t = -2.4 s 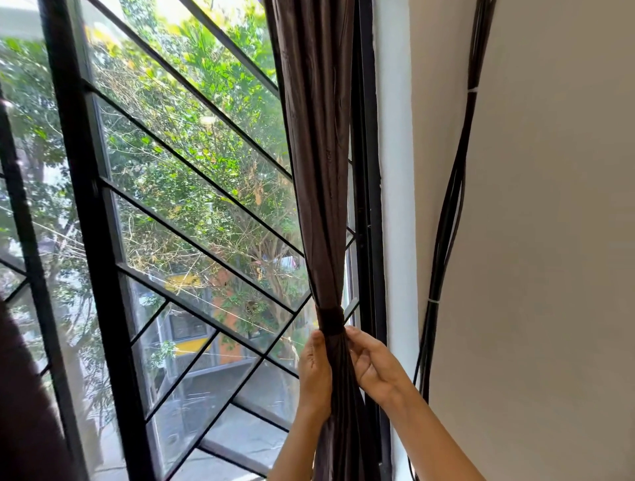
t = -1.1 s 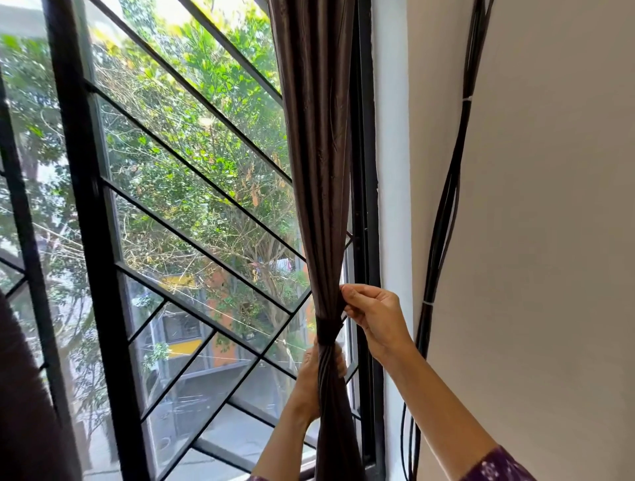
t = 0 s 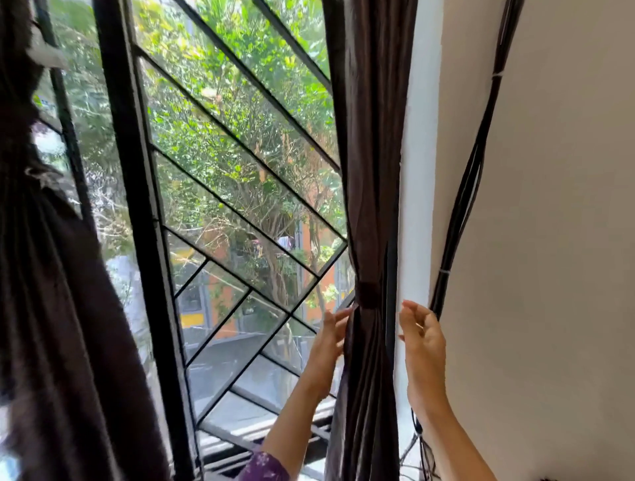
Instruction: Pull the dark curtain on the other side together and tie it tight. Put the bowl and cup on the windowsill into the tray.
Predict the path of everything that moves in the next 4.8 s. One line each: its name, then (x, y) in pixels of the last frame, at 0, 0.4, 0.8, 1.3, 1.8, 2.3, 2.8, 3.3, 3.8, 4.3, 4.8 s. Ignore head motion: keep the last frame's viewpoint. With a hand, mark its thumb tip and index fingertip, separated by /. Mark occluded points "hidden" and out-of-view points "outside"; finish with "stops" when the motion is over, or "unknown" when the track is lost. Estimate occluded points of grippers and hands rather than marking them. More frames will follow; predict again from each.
left hand: (331, 312)/(357, 312) (281, 363)/(313, 365) outside outside outside outside outside outside outside outside unknown
right hand: (402, 309)/(400, 301) (354, 369)/(363, 355) outside outside outside outside outside outside outside outside unknown

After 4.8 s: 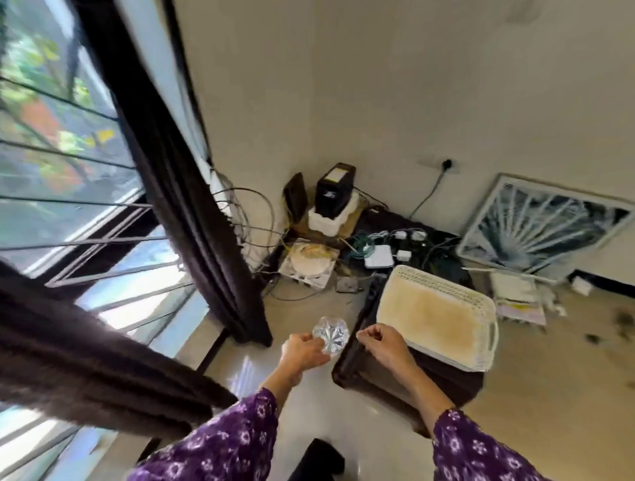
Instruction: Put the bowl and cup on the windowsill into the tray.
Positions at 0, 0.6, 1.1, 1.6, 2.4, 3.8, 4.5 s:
clear glass cup: (330, 335) (417, 276) (421, 279) (412, 285) hidden hidden hidden
left hand: (328, 349)/(325, 349) (406, 281)/(407, 283) (395, 263)/(395, 269) (380, 278)/(381, 283) (270, 334)/(279, 335) (74, 461)/(76, 464) (86, 463)/(92, 466)
right hand: (356, 334)/(362, 344) (424, 286)/(426, 286) (425, 287)/(427, 286) (414, 294)/(416, 296) (300, 329)/(305, 331) (94, 434)/(98, 437) (128, 431)/(128, 434)

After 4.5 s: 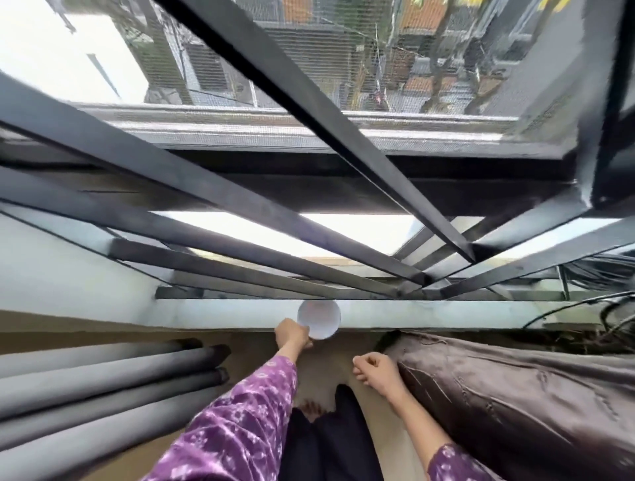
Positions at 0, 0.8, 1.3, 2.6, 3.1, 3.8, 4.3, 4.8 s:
small white bowl: (319, 317) outside outside outside stops
clear glass cup: hidden hidden hidden hidden hidden hidden (478, 316) (425, 304)
left hand: (303, 330)/(302, 335) outside unknown
right hand: (355, 363)/(355, 371) outside outside outside outside outside (546, 390)/(554, 394) (527, 371)/(528, 372)

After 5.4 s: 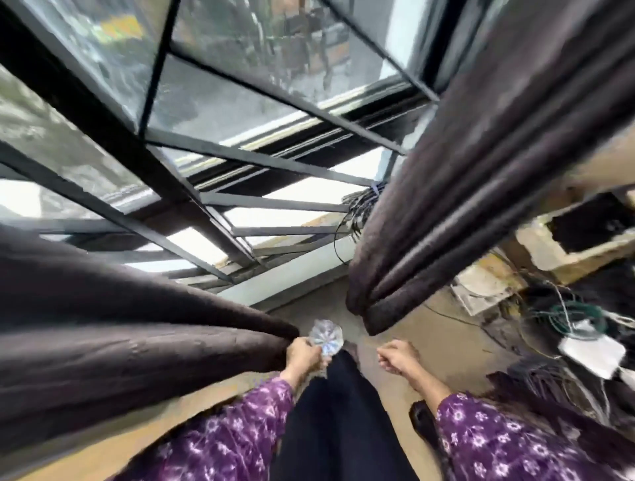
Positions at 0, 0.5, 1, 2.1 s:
clear glass cup: (325, 337) (514, 429) outside outside
left hand: (324, 349)/(323, 355) (516, 431)/(486, 419) outside outside
right hand: (381, 354)/(379, 358) (543, 474)/outside outside outside

